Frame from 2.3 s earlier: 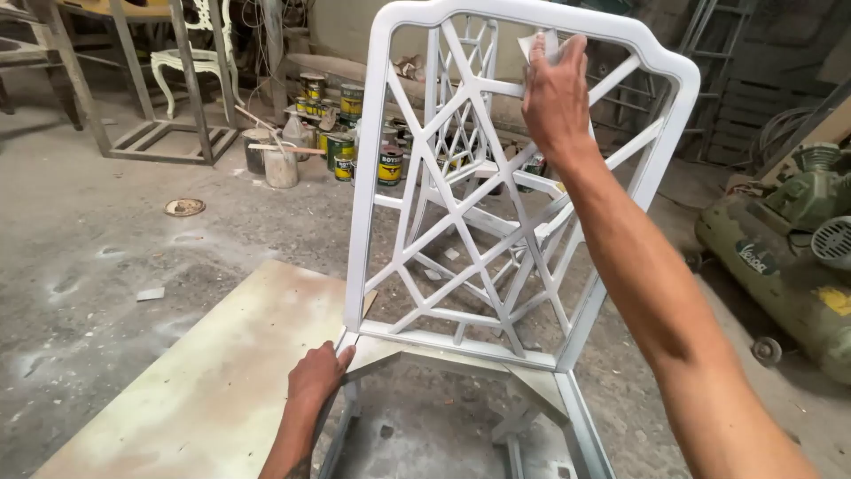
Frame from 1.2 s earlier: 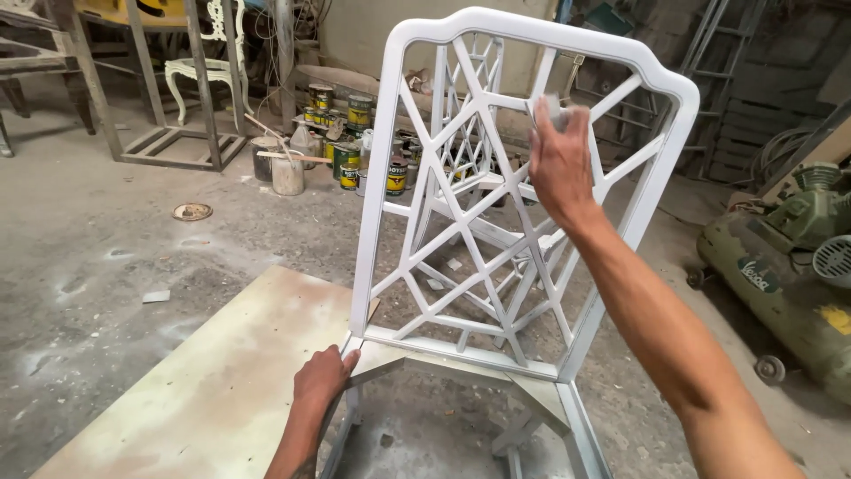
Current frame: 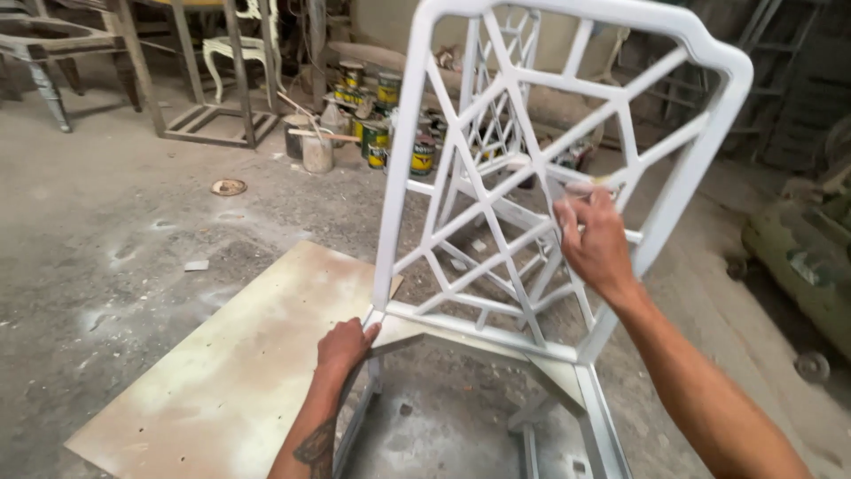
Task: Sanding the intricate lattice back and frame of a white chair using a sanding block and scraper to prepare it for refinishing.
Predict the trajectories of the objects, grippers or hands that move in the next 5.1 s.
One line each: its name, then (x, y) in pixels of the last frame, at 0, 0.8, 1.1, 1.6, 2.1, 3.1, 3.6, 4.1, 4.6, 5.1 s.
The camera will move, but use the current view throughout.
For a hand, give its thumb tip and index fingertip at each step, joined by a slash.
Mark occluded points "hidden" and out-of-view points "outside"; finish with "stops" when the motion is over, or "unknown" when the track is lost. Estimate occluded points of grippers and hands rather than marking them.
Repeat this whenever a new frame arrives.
small grey-white sandpaper piece: (578, 193) (568, 394) (583, 341) (597, 261) (608, 248) (620, 348) (643, 247) (636, 228) (622, 245) (605, 266)
left hand: (378, 324)/(359, 332) (571, 400)/(561, 387) (582, 326)/(586, 316) (624, 265)/(590, 262) (641, 254)/(606, 254) (627, 350)/(613, 365) (523, 436)/(509, 450) (514, 443)/(511, 446) (516, 445)/(508, 455) (516, 445)/(509, 454)
right hand: (560, 204)/(553, 206) (572, 396)/(559, 403) (607, 386)/(600, 380) (580, 398)/(587, 382) (591, 402)/(591, 385) (608, 344)/(606, 345) (626, 243)/(651, 263) (617, 230)/(631, 240) (605, 244)/(625, 271) (587, 269)/(610, 289)

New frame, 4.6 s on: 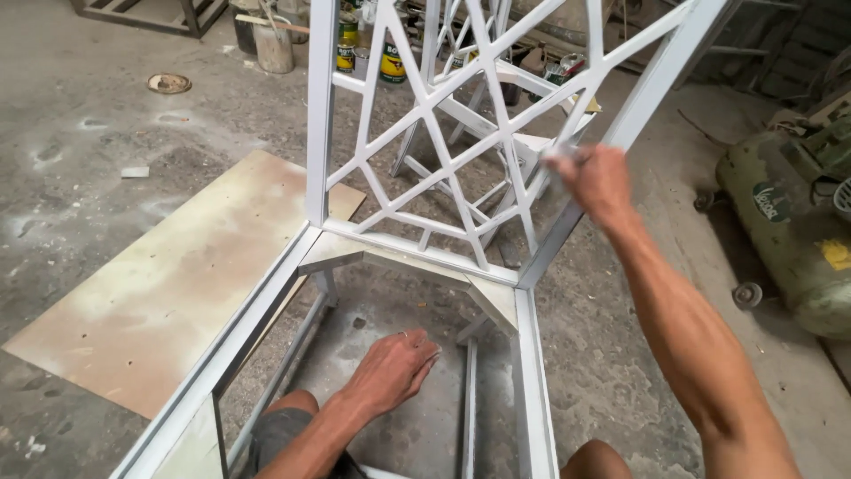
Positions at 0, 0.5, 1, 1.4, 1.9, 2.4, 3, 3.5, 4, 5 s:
small grey-white sandpaper piece: (564, 158) (546, 182) (539, 191) (526, 205) (529, 170) (528, 197) (520, 207) (496, 242) (491, 231) (450, 292)
left hand: (431, 357)/(423, 365) (430, 356)/(422, 365) (428, 358)/(420, 365) (432, 359)/(424, 367) (428, 359)/(419, 366) (431, 358)/(425, 365) (431, 355)/(428, 361) (431, 358)/(427, 366) (431, 356)/(424, 363) (447, 283)/(449, 281)
right hand: (548, 157)/(562, 187) (527, 185)/(548, 208) (529, 194)/(541, 217) (516, 211)/(544, 232) (513, 180)/(544, 196) (511, 208)/(542, 221) (506, 211)/(533, 236) (480, 228)/(491, 260) (477, 227)/(494, 257) (474, 315)/(460, 299)

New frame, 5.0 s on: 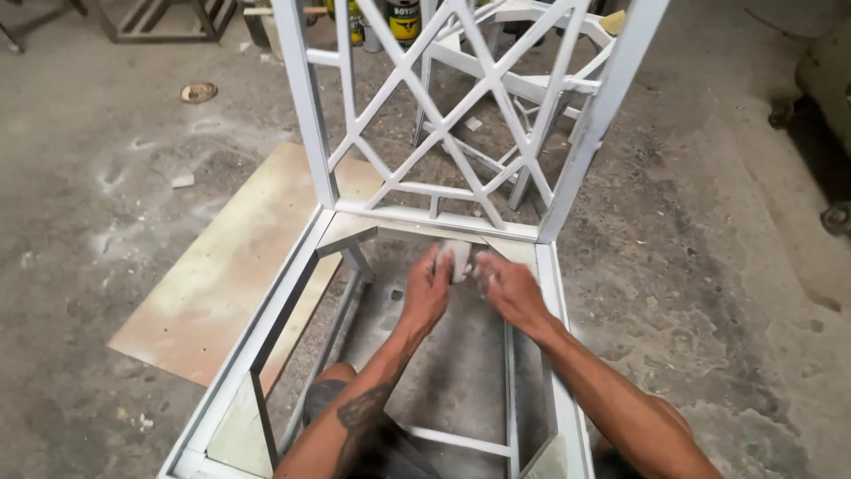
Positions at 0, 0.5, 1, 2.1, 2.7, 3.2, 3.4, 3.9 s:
small grey-white sandpaper piece: (457, 258) (477, 193) (482, 182) (526, 180) (528, 185) (539, 203) (542, 194) (532, 178)
left hand: (450, 250)/(457, 248) (492, 196)/(470, 191) (500, 190)/(466, 195) (540, 177)/(524, 195) (539, 181)/(520, 206) (550, 203)/(531, 217) (551, 195)/(532, 211) (542, 178)/(527, 197)
right hand: (487, 279)/(472, 264) (595, 83)/(624, 77) (595, 89)/(625, 83) (590, 93)/(621, 85) (592, 94)/(622, 84) (592, 93)/(623, 82) (587, 95)/(630, 85) (588, 94)/(621, 83)

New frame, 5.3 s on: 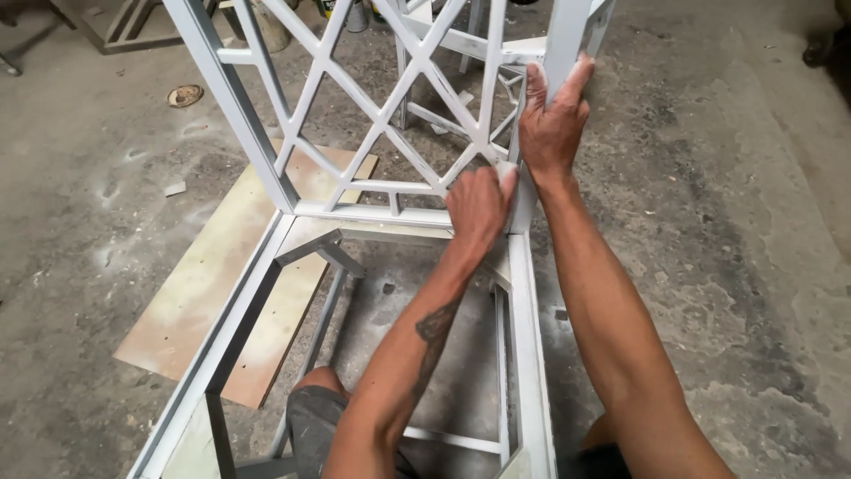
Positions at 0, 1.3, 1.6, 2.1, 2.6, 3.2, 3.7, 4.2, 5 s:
small grey-white sandpaper piece: (504, 173) (496, 167) (492, 166) (459, 152) (360, 236) (452, 237) (449, 207) (430, 172) (439, 189)
left hand: (517, 168)/(494, 200) (506, 161)/(489, 196) (503, 166)/(489, 187) (466, 145)/(465, 167) (368, 238)/(371, 245) (322, 276)/(319, 278) (274, 264)/(247, 258) (270, 267)/(244, 261) (261, 268)/(240, 263)
right hand: (532, 66)/(570, 51) (530, 68)/(572, 51) (529, 70)/(570, 52) (529, 69)/(566, 53) (513, 212)/(538, 175) (451, 241)/(459, 235) (433, 218)/(453, 213) (410, 180)/(445, 190) (430, 202)/(460, 203)

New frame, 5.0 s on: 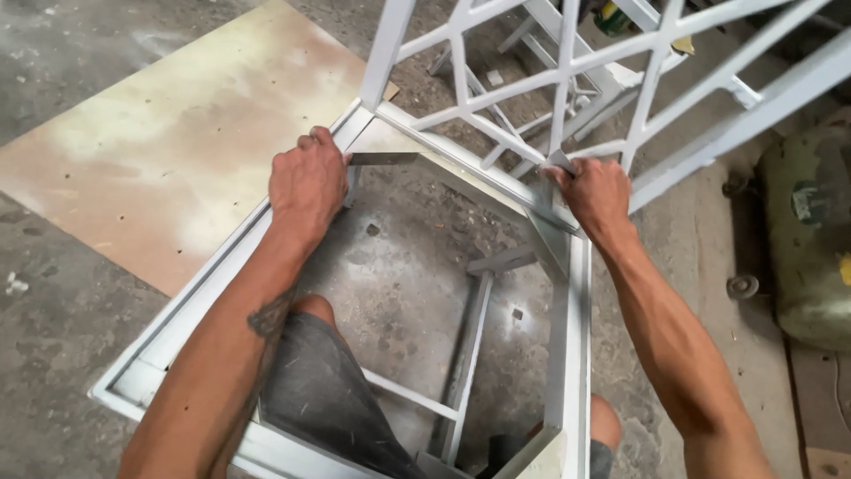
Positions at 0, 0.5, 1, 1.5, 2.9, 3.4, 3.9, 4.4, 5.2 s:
small grey-white sandpaper piece: (560, 164) (532, 140) (540, 154) (531, 151) (537, 161) (574, 109) (560, 136) (570, 102) (574, 122)
left hand: (345, 155)/(314, 137) (346, 153)/(317, 135) (347, 155)/(315, 138) (347, 155)/(317, 138) (550, 156)/(539, 157) (606, 110)/(580, 119) (584, 131)/(564, 153) (590, 94)/(563, 132) (599, 114)/(578, 150)
right hand: (546, 171)/(571, 186) (519, 157)/(541, 163) (534, 171)/(557, 176) (526, 169)/(548, 176) (752, 156)/(803, 152) (736, 113)/(773, 119) (741, 113)/(782, 117) (736, 114)/(779, 122) (738, 115)/(771, 119)

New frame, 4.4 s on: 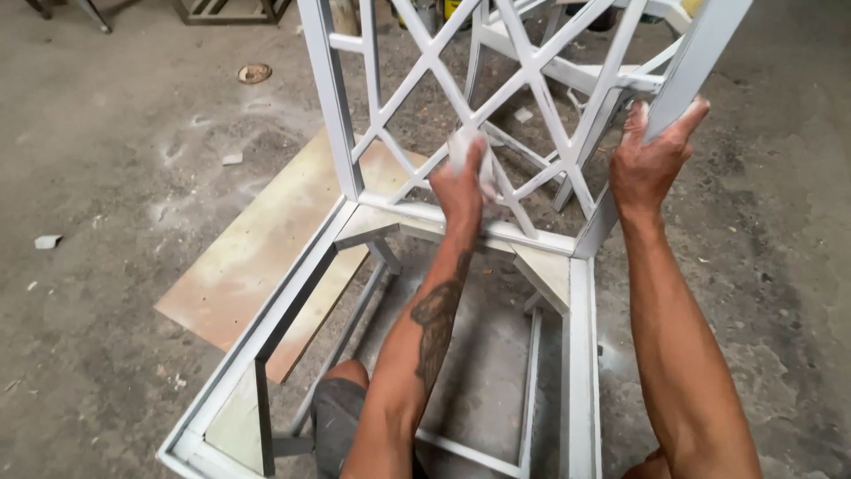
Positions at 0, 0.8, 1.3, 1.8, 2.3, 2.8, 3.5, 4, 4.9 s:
small grey-white sandpaper piece: (467, 150) (473, 166) (482, 161) (493, 178) (497, 193) (554, 218) (532, 194) (545, 171) (487, 182)
left hand: (481, 138)/(473, 176) (489, 153)/(492, 187) (498, 159)/(484, 194) (504, 171)/(500, 190) (510, 189)/(501, 211) (569, 218)/(559, 222) (525, 211)/(531, 176) (530, 190)/(549, 162) (491, 185)/(482, 152)
right hand: (641, 100)/(696, 89) (642, 100)/(680, 92) (638, 101)/(693, 88) (641, 104)/(688, 92) (639, 104)/(683, 94) (642, 101)/(684, 91) (637, 105)/(687, 91) (634, 102)/(673, 98) (640, 107)/(706, 95)

